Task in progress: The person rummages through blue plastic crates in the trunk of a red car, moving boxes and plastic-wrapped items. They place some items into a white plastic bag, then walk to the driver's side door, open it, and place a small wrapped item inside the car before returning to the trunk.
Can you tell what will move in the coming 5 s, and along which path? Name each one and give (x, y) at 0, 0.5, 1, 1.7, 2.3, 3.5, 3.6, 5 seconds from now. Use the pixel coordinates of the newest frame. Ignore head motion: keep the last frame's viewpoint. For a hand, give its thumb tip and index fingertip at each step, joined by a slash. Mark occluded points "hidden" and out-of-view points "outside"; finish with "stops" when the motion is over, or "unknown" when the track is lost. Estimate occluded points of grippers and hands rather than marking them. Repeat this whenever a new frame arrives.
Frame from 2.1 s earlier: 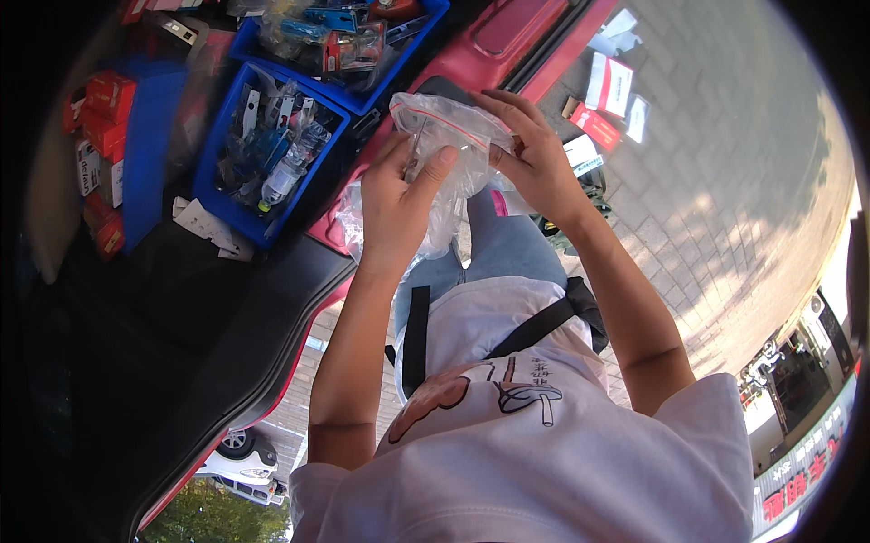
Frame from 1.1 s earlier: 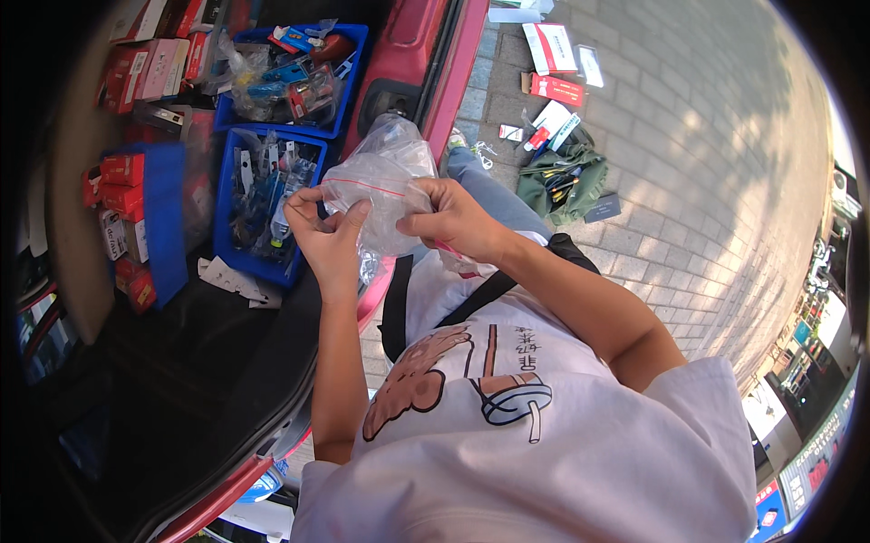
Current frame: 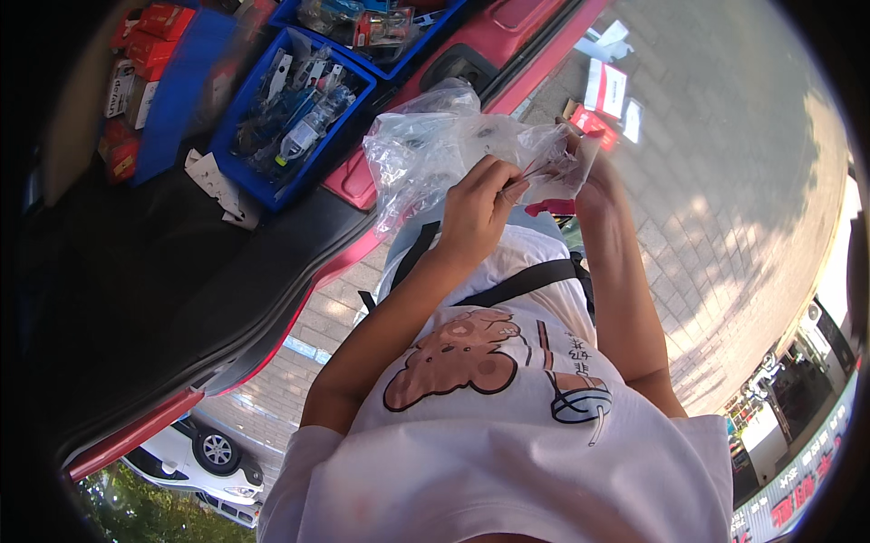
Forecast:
clear zip bag with red seal line: (527, 152) (479, 142) (340, 144) (264, 225) (292, 232) (305, 173) (303, 170) (312, 160)
small white tube with pink ends: (571, 176) (493, 152) (315, 191) (266, 250) (304, 256) (317, 190) (314, 186) (317, 174)
large crumpled clear plastic bag: (419, 149) (419, 149) (419, 149) (375, 86) outside (400, 24) stops
thin metal picks with black handle: (514, 183) hidden hidden (230, 281) hidden (281, 229) (277, 225) (283, 204)
left hand: (527, 185)/(517, 180) (474, 163)/(452, 175) (297, 175)/(293, 189) (258, 255)/(256, 271) (292, 264)/(292, 282) (301, 203)/(296, 216) (298, 199)/(293, 212) (303, 183)/(297, 194)
right hand: (563, 127)/(547, 126) (515, 134)/(506, 132) (413, 208)/(399, 150) (379, 53)/(377, 57) outside outside outside outside/(285, 1)

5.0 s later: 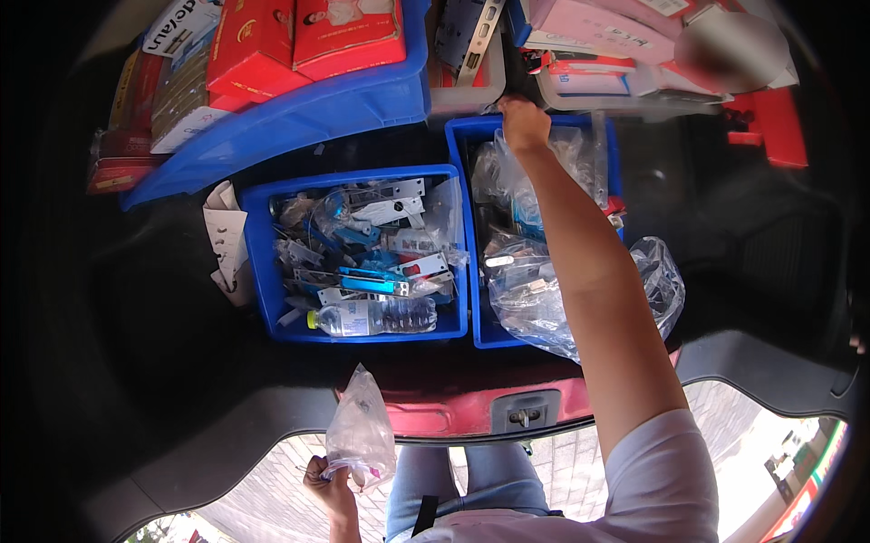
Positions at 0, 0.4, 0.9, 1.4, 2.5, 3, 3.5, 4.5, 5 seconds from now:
clear zip bag with red seal line: (360, 432) (353, 422) (362, 411) (365, 444) (324, 423) (312, 422) (483, 505) outside outside
small white tube with pink ends: (362, 470) (355, 463) (363, 450) (370, 484) (323, 468) (322, 448) (407, 532) outside outside
thin metal picks with black handle: (310, 471) (304, 470) hidden hidden (287, 470) (291, 457) outside outside outside
small plastic-wrapped metal part: (500, 106) (486, 123) (512, 114) (480, 237) hidden hidden hidden hidden hidden
left hand: (340, 459)/(331, 476) (336, 452)/(325, 469) (339, 440)/(327, 457) (351, 474)/(337, 489) (308, 453)/(299, 466) (306, 446)/(299, 456) (495, 538)/(471, 542) outside outside
right hand: (504, 110)/(500, 111) (484, 121)/(487, 113) (530, 123)/(526, 118) (524, 239)/(528, 204) (336, 171)/(323, 158) (337, 205)/(339, 195) (485, 513)/(489, 509) outside outside

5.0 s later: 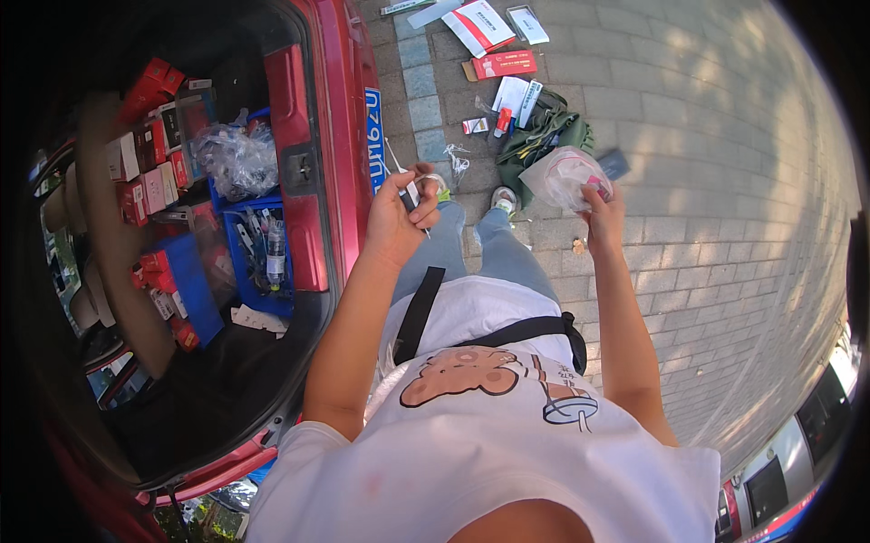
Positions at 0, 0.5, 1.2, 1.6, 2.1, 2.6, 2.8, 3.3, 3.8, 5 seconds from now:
clear zip bag with red seal line: (565, 179) (513, 60) (513, 60) (513, 60) hidden hidden hidden hidden hidden hidden
thin metal picks with black handle: (405, 187) (316, 140) outside hidden hidden hidden hidden hidden hidden hidden
left hand: (408, 168)/(428, 170) (322, 127)/(332, 130) outside unknown
right hand: (584, 183)/(589, 179) (499, 207)/(508, 192) (579, 95)/(581, 95) (561, 30)/(564, 33) unknown

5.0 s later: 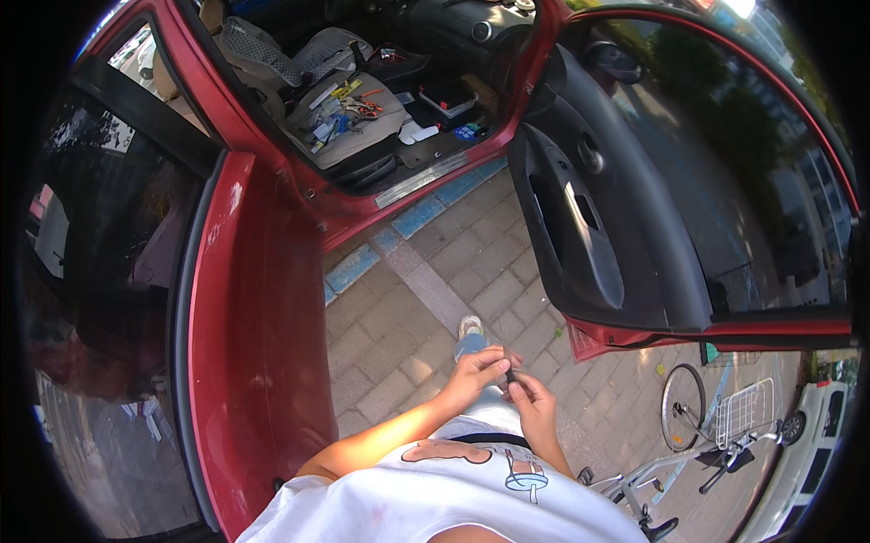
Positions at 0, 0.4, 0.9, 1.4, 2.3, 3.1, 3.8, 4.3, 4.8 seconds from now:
thin metal picks with black handle: (510, 376) (349, 151) (416, 56) (431, 71) hidden (416, 51) (408, 58) (418, 61) (421, 60)
dark glove box lid: hidden hidden (439, 43) (439, 64) stops
left hand: (505, 360)/(513, 362) (353, 154)/(356, 153) (420, 55)/(422, 61) (433, 70)/(440, 71) (462, 66)/(459, 69) (425, 48)/(424, 52) (419, 56)/(420, 59) (429, 59)/(426, 61) (431, 58)/(428, 60)
right hand: (511, 386)/(509, 374) (491, 63)/(490, 53) (477, 23)/(474, 13) (475, 18)/(474, 10) (474, 17)/(474, 11) (429, 44)/(428, 46) (426, 50)/(423, 49) stops

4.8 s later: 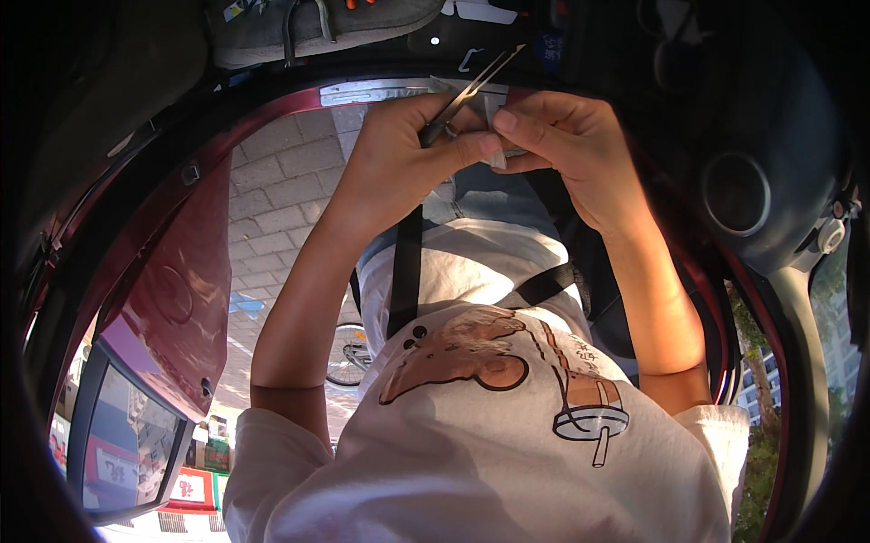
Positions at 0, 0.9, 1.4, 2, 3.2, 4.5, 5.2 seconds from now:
thin metal picks with black handle: (459, 99) (464, 109) (486, 125) hidden (579, 126) (468, 131) (478, 144)
small translucent zip pouch: (483, 119) (493, 140) (481, 100) (505, 135) (505, 117) (465, 117) (473, 133)
left hand: (489, 150)/(475, 139) (490, 158)/(479, 152) (483, 145)/(477, 131) (502, 183)/(523, 93) (508, 152)/(520, 82) (490, 100)/(457, 46) (491, 102)/(475, 53)
right hand: (505, 118)/(488, 120) (513, 132)/(495, 134) (497, 153)/(494, 155) (524, 129)/(525, 157) (619, 127)/(614, 123) (506, 124)/(502, 94) (510, 106)/(514, 81)

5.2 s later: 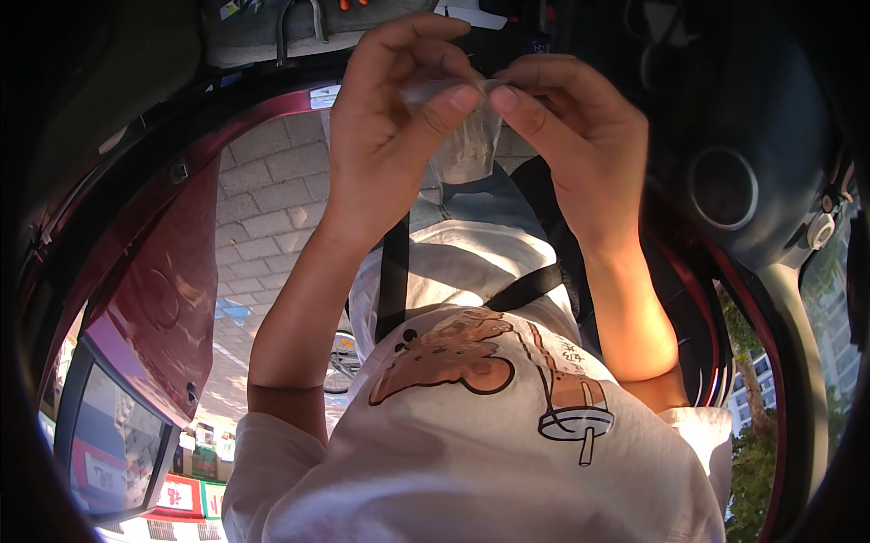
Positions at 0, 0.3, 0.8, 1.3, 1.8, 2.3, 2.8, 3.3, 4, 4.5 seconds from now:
small translucent zip pouch: (459, 129) (463, 97) (515, 117) (522, 128) (549, 137) hidden hidden hidden hidden hidden
dark glove box lid: (571, 30) (571, 30) (571, 30) (571, 30) (571, 30) (571, 30) outside (621, 1) hidden hidden
left hand: (479, 97)/(464, 48) (481, 106)/(485, 84) (479, 123)/(488, 103) (490, 119)/(494, 91) (517, 121)/(516, 111) (514, 1)/outside (705, 42)/(650, 21) (664, 91)/(648, 73) (274, 381)/(275, 374) (342, 412)/(342, 408)
right hand: (498, 101)/(503, 77) (511, 105)/(524, 89) (550, 127)/(574, 113) (568, 133)/(567, 105) (562, 153)/(584, 144) (634, 81)/(651, 57) (821, 188)/(824, 169) (800, 223)/(807, 198) (223, 435)/(215, 426) (246, 428)/(250, 429)

